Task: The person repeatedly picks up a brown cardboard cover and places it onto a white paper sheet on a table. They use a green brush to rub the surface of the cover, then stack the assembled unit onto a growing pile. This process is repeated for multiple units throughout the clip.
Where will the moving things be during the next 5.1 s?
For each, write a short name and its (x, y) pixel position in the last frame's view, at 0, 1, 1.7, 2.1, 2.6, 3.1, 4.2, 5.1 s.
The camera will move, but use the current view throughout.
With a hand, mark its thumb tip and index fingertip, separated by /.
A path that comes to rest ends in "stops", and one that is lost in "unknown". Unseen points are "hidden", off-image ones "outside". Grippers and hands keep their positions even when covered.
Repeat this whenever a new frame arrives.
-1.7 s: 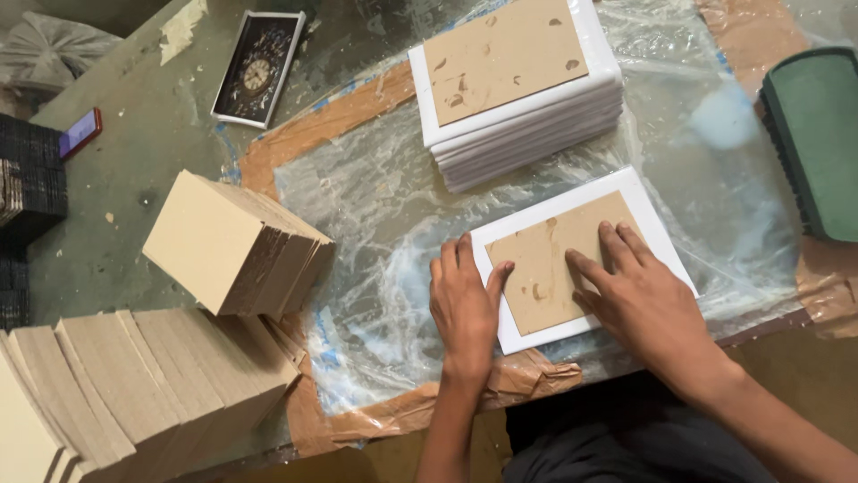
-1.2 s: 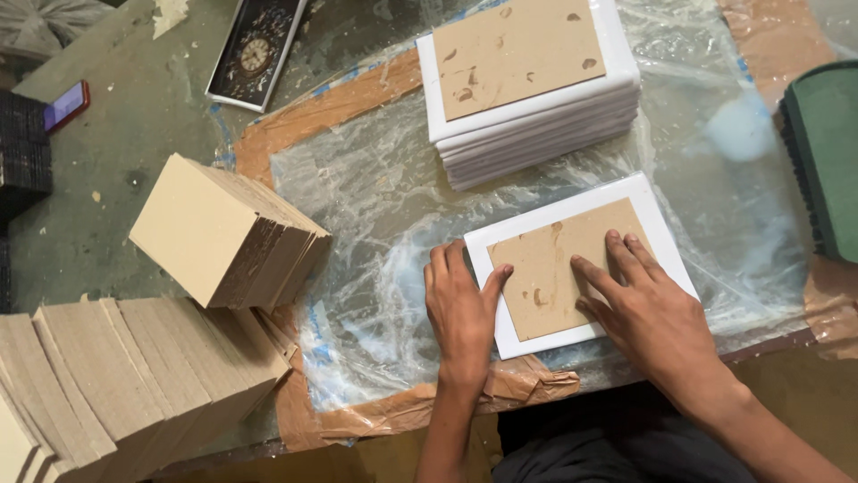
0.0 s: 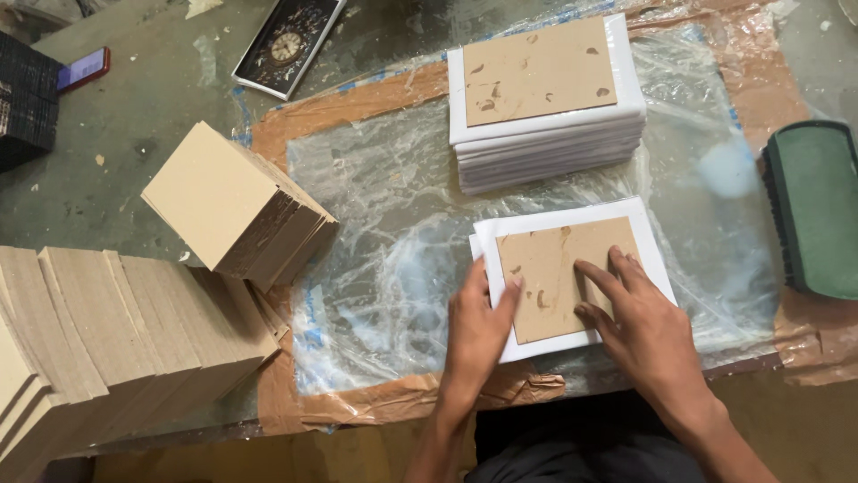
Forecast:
green brush: (814, 208) (814, 208) (578, 238) (774, 252) (456, 289) (782, 195) stops
brown cardboard cover: (570, 278) (538, 83) stops
brown cardboard cover: (209, 195) (209, 195) (209, 195) (209, 195) (209, 195) (200, 195) (574, 274) (572, 269)
white paper sheet: (574, 279) (539, 87) stops
white paper sheet: hidden (573, 289) (571, 281) (577, 280) (577, 279) (556, 290) (570, 274) (573, 271)
left hand: (517, 281)/(501, 254) (484, 111)/(428, 62) (511, 344)/(489, 264) (563, 366)/(570, 310) (658, 441)/(654, 382) (275, 185)/(238, 204) (521, 346)/(546, 308) (513, 272)/(474, 234)
right hand: (581, 308)/(584, 263) (728, 336)/(736, 293) (552, 272)/(569, 209) (706, 273)/(745, 216) (458, 325)/(473, 248) (675, 288)/(686, 249) (644, 312)/(656, 273) (599, 306)/(600, 265)

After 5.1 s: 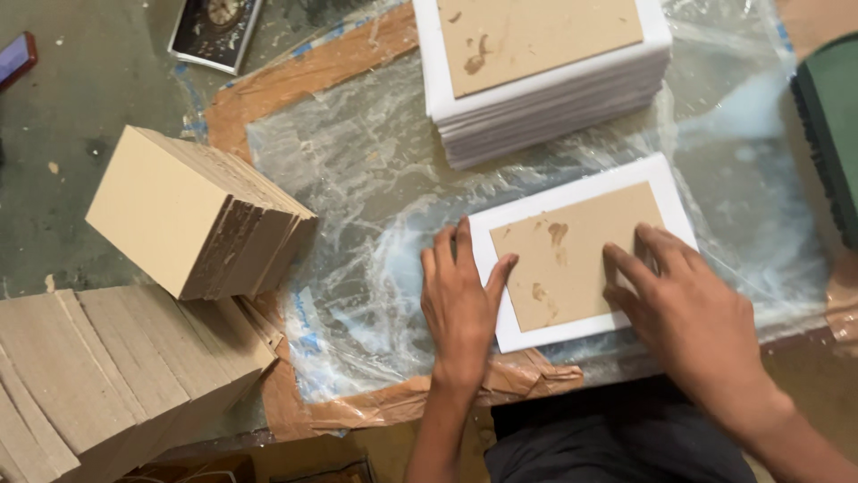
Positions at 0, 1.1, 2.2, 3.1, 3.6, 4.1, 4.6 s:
green brush: (831, 134) (831, 134) (831, 134) (831, 134) (831, 134) (831, 134) (781, 150)
brown cardboard cover: (583, 255) (575, 258) outside (530, 18) stops
white paper sheet: (583, 254) (578, 252) outside (528, 25) stops
white paper sheet: hidden hidden (558, 249) (565, 245) (580, 247) stops
left hand: (513, 260)/(464, 220) (485, 253)/(471, 256) (459, 42)/outside (497, 313)/(438, 269) (506, 311)/(466, 267) (507, 311)/(478, 269) (515, 315)/(483, 262)
right hand: (617, 291)/(615, 243) (613, 287)/(607, 243) (788, 296)/(792, 248) (670, 266)/(693, 221) (688, 298)/(706, 260) (705, 283)/(733, 246) (735, 204)/(797, 116)

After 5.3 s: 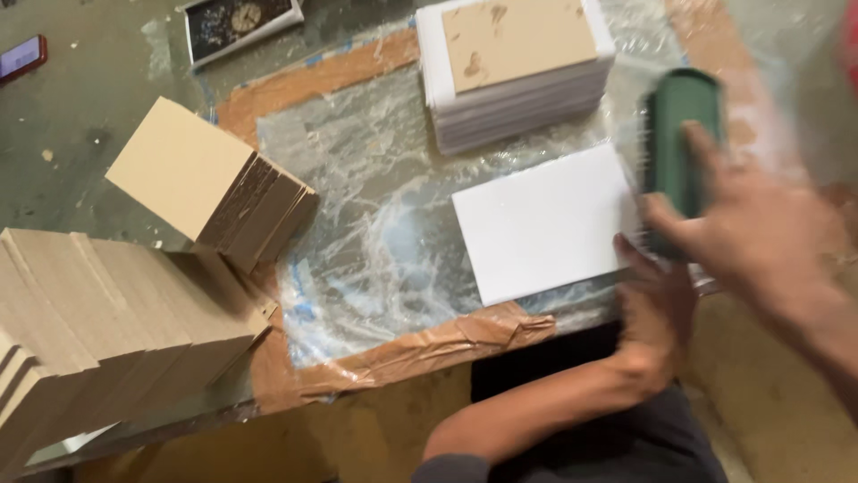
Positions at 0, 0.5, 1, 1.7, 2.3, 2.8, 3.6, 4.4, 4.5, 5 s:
green brush: (684, 161) (555, 171) (766, 106) stops
brown cardboard cover: (180, 168) (180, 168) (178, 137) (438, 111) (556, 203) (557, 191) (560, 202) (563, 210) stops
white paper sheet: (547, 224) (550, 215) (557, 209) (557, 209) (559, 203) (559, 191) (564, 201) (566, 208) stops
left hand: (654, 273)/(648, 231) (594, 317)/(581, 277) (244, 115)/(212, 129) (383, 168)/(385, 145) (510, 283)/(523, 225) (516, 258)/(525, 215) (506, 207)/(460, 178) (507, 211)/(466, 187) (506, 215)/(462, 191) (504, 214)/(465, 197)
right hand: (648, 213)/(696, 139) (548, 220)/(568, 160) (666, 216)/(677, 176) (652, 225)/(643, 194) (628, 228)/(626, 193) (633, 217)/(624, 194) (577, 235)/(573, 197) stops

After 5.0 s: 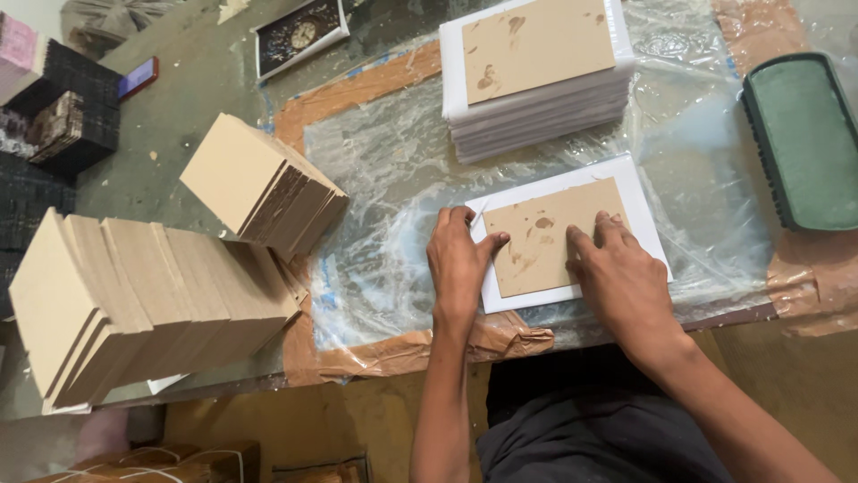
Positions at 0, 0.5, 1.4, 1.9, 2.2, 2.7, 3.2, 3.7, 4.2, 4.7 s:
green brush: (804, 141) (804, 141) (804, 141) (804, 141) (804, 141) (804, 141) (804, 141) (804, 141) (616, 154) (763, 175)
brown cardboard cover: (558, 237) (559, 243) (559, 235) (555, 232) (558, 232) (558, 222) (524, 36) stops
white paper sheet: (566, 235) (567, 237) (565, 232) (564, 229) (565, 232) (563, 223) (528, 38) stops
left hand: (505, 236)/(470, 219) (513, 282)/(474, 253) (483, 253)/(457, 228) (487, 241)/(478, 225) (488, 228)/(476, 225) (516, 257)/(485, 203) (474, 72)/(464, 26) (479, 198)/(453, 130) (507, 284)/(486, 202) (517, 280)/(495, 206)
right hand: (574, 266)/(574, 228) (575, 268)/(575, 231) (579, 266)/(578, 229) (562, 261)/(556, 210) (553, 262)/(550, 218) (581, 253)/(576, 220) (754, 309)/(760, 268) (784, 219)/(807, 184) (578, 184)/(593, 113) (704, 201)/(740, 144)

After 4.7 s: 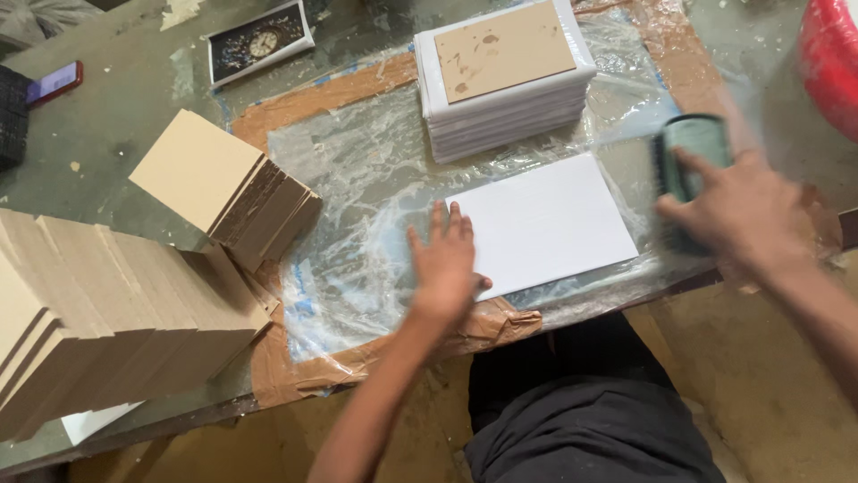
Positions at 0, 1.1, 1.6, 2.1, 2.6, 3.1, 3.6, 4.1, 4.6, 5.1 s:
green brush: (694, 181) (687, 161) stops
brown cardboard cover: (194, 169) (194, 169) (194, 169) (194, 169) (161, 165) (465, 170) (533, 223) (529, 218) (526, 209) (528, 216)
white paper sheet: (540, 227) (530, 230) (533, 226) (514, 230) (514, 230) (514, 230) (534, 229) (532, 224) stops
left hand: (489, 288)/(464, 216) (463, 284)/(438, 260) (461, 275)/(442, 255) (344, 217)/(297, 193) (217, 139)/(196, 151) (416, 233)/(424, 200) (496, 290)/(513, 251) (500, 290)/(513, 253) (482, 221)/(442, 192) (478, 224)/(443, 214)
right hand: (655, 202)/(678, 153) (640, 229)/(645, 208) (628, 249)/(640, 225) (644, 242)/(661, 202) (589, 229)/(597, 197) (615, 211)/(599, 193) (605, 245)/(600, 220) (597, 233)/(592, 213) (553, 232)/(544, 205) (552, 237)/(544, 212)

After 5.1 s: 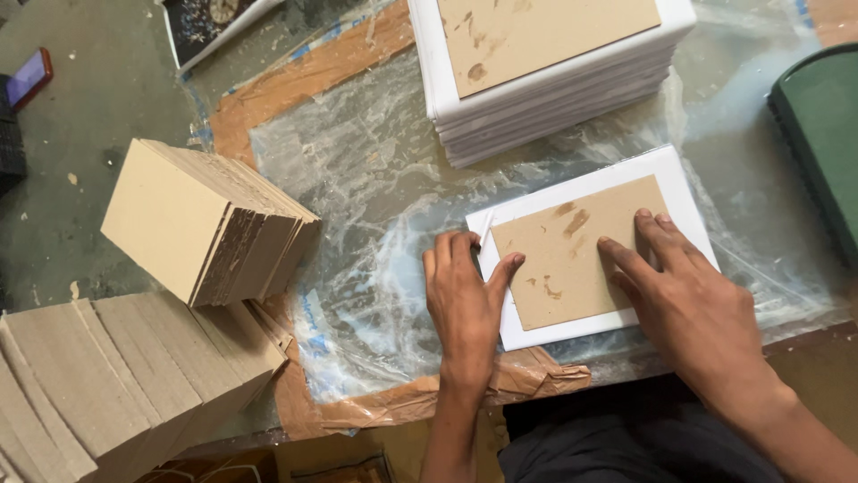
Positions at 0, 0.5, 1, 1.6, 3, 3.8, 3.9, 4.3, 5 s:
green brush: (823, 141) (823, 141) (823, 141) (823, 141) (803, 104) (796, 226) (816, 230) (444, 287) (462, 252)
brown cardboard cover: (587, 252) (588, 258) (586, 267) (582, 261) (538, 34) stops
white paper sheet: (593, 248) (594, 254) (596, 262) (588, 259) (540, 40) stops
left hand: (520, 259)/(475, 243) (517, 260)/(480, 250) (542, 281)/(496, 229) (539, 284)/(473, 218) (521, 334)/(495, 242) (526, 338)/(515, 270) (559, 342)/(550, 279) (728, 382)/(736, 328) (242, 185)/(218, 214)
right hand: (619, 279)/(610, 244) (620, 282)/(609, 246) (620, 289)/(614, 248) (668, 297)/(661, 252) (756, 118)/(836, 114) (739, 257)/(793, 191) (740, 251)/(797, 183) (439, 325)/(437, 251) (449, 277)/(466, 215)

